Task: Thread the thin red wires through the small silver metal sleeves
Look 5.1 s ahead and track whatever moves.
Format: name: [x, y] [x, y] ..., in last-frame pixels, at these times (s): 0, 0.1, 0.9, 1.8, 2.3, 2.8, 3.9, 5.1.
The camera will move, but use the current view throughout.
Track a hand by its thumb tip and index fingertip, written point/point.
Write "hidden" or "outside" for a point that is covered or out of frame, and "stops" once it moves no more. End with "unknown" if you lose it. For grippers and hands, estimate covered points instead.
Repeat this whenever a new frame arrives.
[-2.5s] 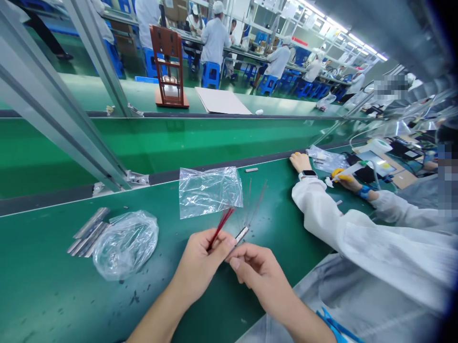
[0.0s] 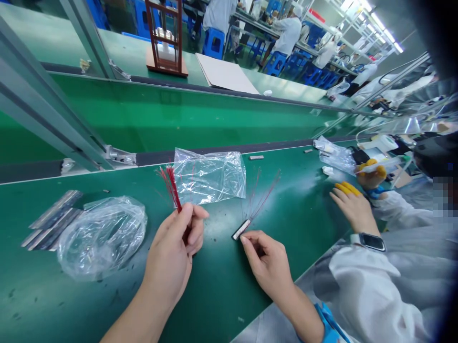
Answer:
bundle of thin red wires: [176, 198] [176, 199] [170, 200] [240, 233] [239, 236] [184, 201] [170, 196] [170, 197]
left hand: [193, 200]/[205, 217] [193, 200]/[205, 217] [190, 197]/[198, 210] [258, 252]/[252, 265] [261, 257]/[246, 274] [186, 199]/[207, 219] [177, 195]/[198, 216] [177, 196]/[198, 215]
right hand: [244, 238]/[239, 244] [243, 238]/[239, 244] [207, 271]/[205, 262] [267, 256]/[262, 277] [262, 260]/[253, 263] [245, 239]/[241, 245] [241, 240]/[237, 243] [241, 237]/[241, 244]

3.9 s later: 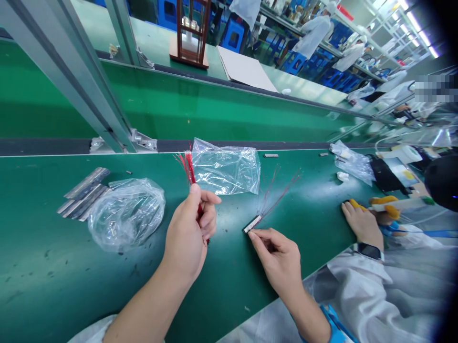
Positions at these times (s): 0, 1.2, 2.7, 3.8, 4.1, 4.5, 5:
bundle of thin red wires: [192, 181] [193, 182] [202, 195] [190, 181] [208, 191] [197, 186] [177, 188]
left hand: [200, 180]/[218, 203] [199, 182]/[218, 202] [212, 184]/[224, 202] [187, 179]/[213, 201] [224, 194]/[231, 212] [213, 186]/[222, 205] [194, 175]/[200, 192]
right hand: [252, 233]/[247, 236] [252, 231]/[251, 238] [214, 254]/[216, 249] [258, 248]/[245, 257] [228, 234]/[220, 246] [232, 242]/[226, 254] [271, 253]/[258, 259]

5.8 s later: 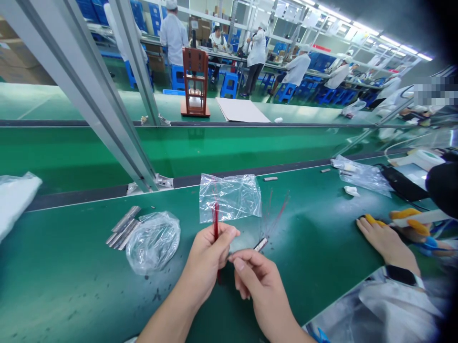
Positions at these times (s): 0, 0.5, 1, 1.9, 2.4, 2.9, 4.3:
bundle of thin red wires: [216, 229] [228, 233] [229, 233] [233, 241] [240, 244] [206, 225] [204, 224]
left hand: [237, 223]/[237, 237] [249, 236]/[244, 255] [250, 239]/[246, 255] [259, 252]/[250, 264] [260, 250]/[255, 268] [212, 212]/[220, 224] [211, 212]/[218, 224]
right hand: [236, 254]/[229, 265] [236, 258]/[244, 272] [237, 259]/[237, 273] [267, 244]/[253, 239] [269, 258]/[269, 268] [263, 256]/[260, 262] [261, 259]/[268, 256]

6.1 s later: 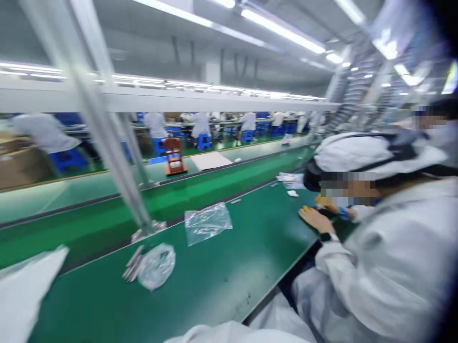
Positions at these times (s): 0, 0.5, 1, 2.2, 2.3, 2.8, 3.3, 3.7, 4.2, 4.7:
small silver metal sleeve: [235, 201] [235, 201] [235, 201] [246, 214] [251, 227] [245, 238] stops
right hand: outside [220, 271]/[220, 259] [248, 221]/[247, 220] [244, 219]/[250, 209] [248, 231]/[253, 220] [246, 247]/[252, 231] [322, 257]/[323, 256] [326, 258]/[327, 256] [293, 261]/[295, 269] [292, 262]/[295, 270]

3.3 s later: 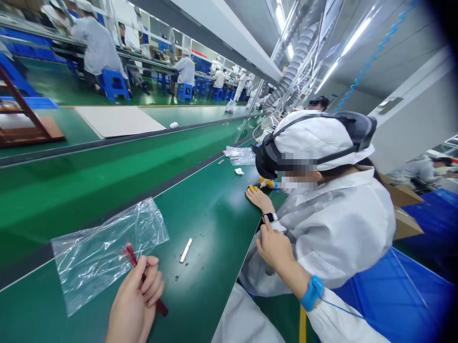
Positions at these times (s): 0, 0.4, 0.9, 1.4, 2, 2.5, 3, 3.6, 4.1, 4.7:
bundle of thin red wires: [142, 274] [142, 274] [143, 274] [143, 273] [149, 262] [143, 262] stops
left hand: [148, 253]/[156, 263] [147, 253]/[156, 263] [148, 254]/[155, 264] [149, 253]/[156, 264] [149, 245]/[159, 253] [142, 241]/[154, 249] stops
right hand: [263, 236]/[263, 234] [265, 236]/[265, 233] [241, 256]/[243, 265] [240, 257]/[243, 266] [208, 256]/[217, 258] [185, 285]/[181, 281] [184, 286]/[181, 295] [185, 285]/[180, 295] [184, 287]/[179, 291] [183, 286]/[178, 292]

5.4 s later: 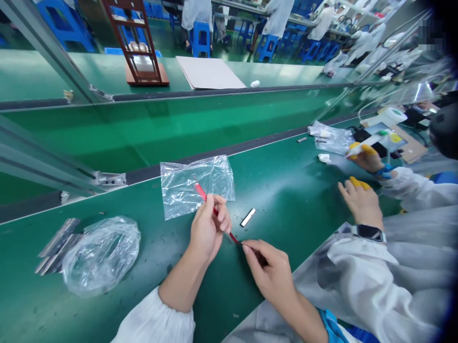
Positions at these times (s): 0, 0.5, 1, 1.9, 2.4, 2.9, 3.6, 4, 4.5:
bundle of thin red wires: [214, 210] [215, 209] [212, 211] hidden hidden hidden [234, 223] [230, 217] [246, 230]
right hand: [246, 247]/[239, 249] [247, 248]/[241, 252] [289, 240]/[278, 247] [259, 239]/[245, 243] [252, 240]/[247, 238] [253, 244]/[251, 250] [250, 242]/[251, 250] [272, 220]/[267, 227] [267, 225]/[261, 232]

